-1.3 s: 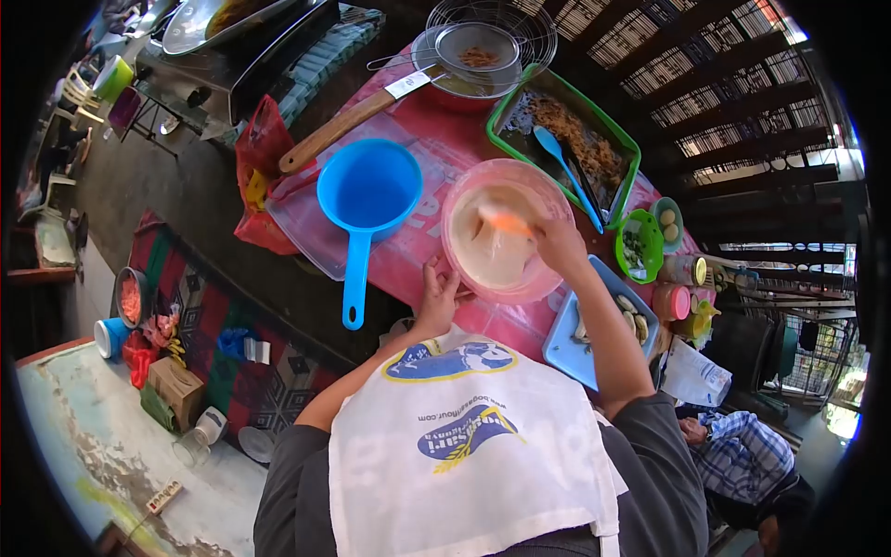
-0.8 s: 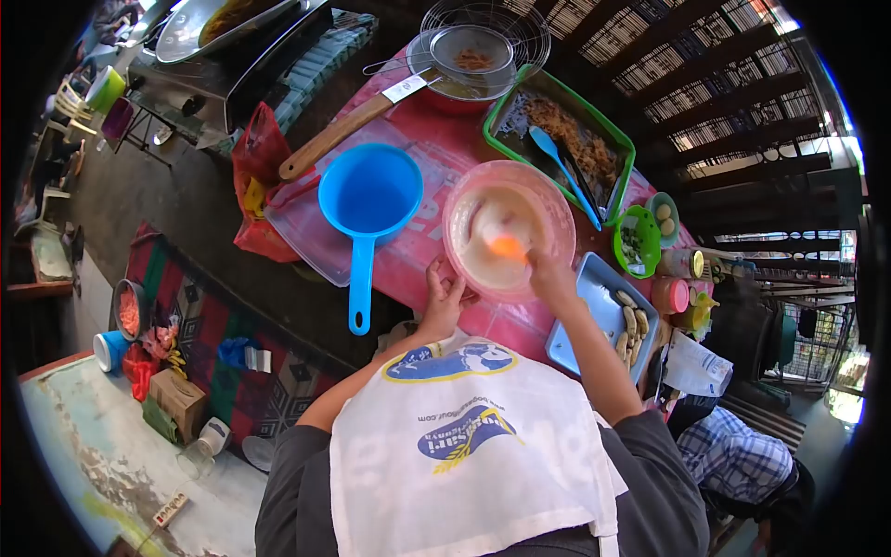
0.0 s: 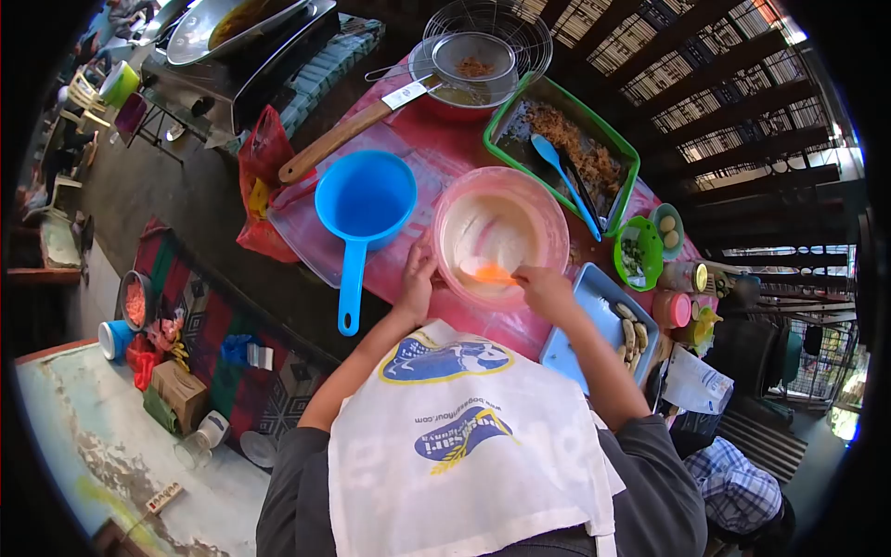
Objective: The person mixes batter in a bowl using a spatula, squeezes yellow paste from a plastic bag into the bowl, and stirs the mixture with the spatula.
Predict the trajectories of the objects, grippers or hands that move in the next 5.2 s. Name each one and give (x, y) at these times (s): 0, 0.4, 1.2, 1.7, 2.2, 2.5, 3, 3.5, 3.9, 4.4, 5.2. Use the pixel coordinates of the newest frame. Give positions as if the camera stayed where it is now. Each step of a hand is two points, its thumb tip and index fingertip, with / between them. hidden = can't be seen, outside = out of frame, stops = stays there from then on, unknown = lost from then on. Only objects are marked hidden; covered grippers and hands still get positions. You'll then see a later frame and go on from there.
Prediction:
orange spatula: (504, 277) (506, 271) (515, 270) (509, 236) (501, 277) (509, 260) (523, 287) (517, 233) (506, 232) (517, 250) (539, 249)
pink mixing bowl of batter: (500, 238) (501, 242) (506, 249) (514, 256) stops
left hand: (435, 254)/(430, 232) (447, 283)/(433, 263) (467, 301)/(445, 277) (455, 278)/(447, 254) (446, 261)/(437, 242) (469, 304)/(449, 282) (467, 298)/(448, 277) (451, 270)/(444, 249) (458, 294)/(445, 270) (448, 265)/(446, 245) (459, 289)/(460, 277)
right hand: (525, 272)/(519, 268) (529, 271)/(520, 266) (542, 268)/(535, 263) (533, 246)/(525, 241) (528, 286)/(521, 282) (536, 271)/(530, 266) (545, 288)/(541, 282) (541, 249)/(531, 246) (529, 239)/(524, 236) (539, 259)/(537, 256) (562, 259)/(560, 258)

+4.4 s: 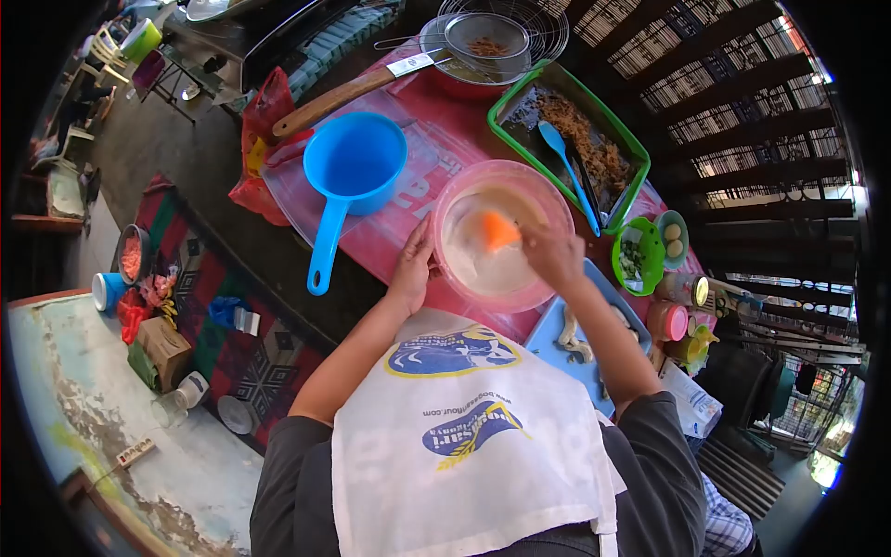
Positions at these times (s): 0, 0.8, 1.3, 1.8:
orange spatula: (508, 233) (532, 235) (532, 282) (550, 262)
left hand: (432, 236)/(433, 217) (440, 263)/(443, 251) (402, 360)/(410, 359) (374, 368)/(380, 369)
right hand: (529, 241)/(527, 239) (554, 245)/(552, 246) (529, 321)/(524, 300) (606, 311)/(630, 300)

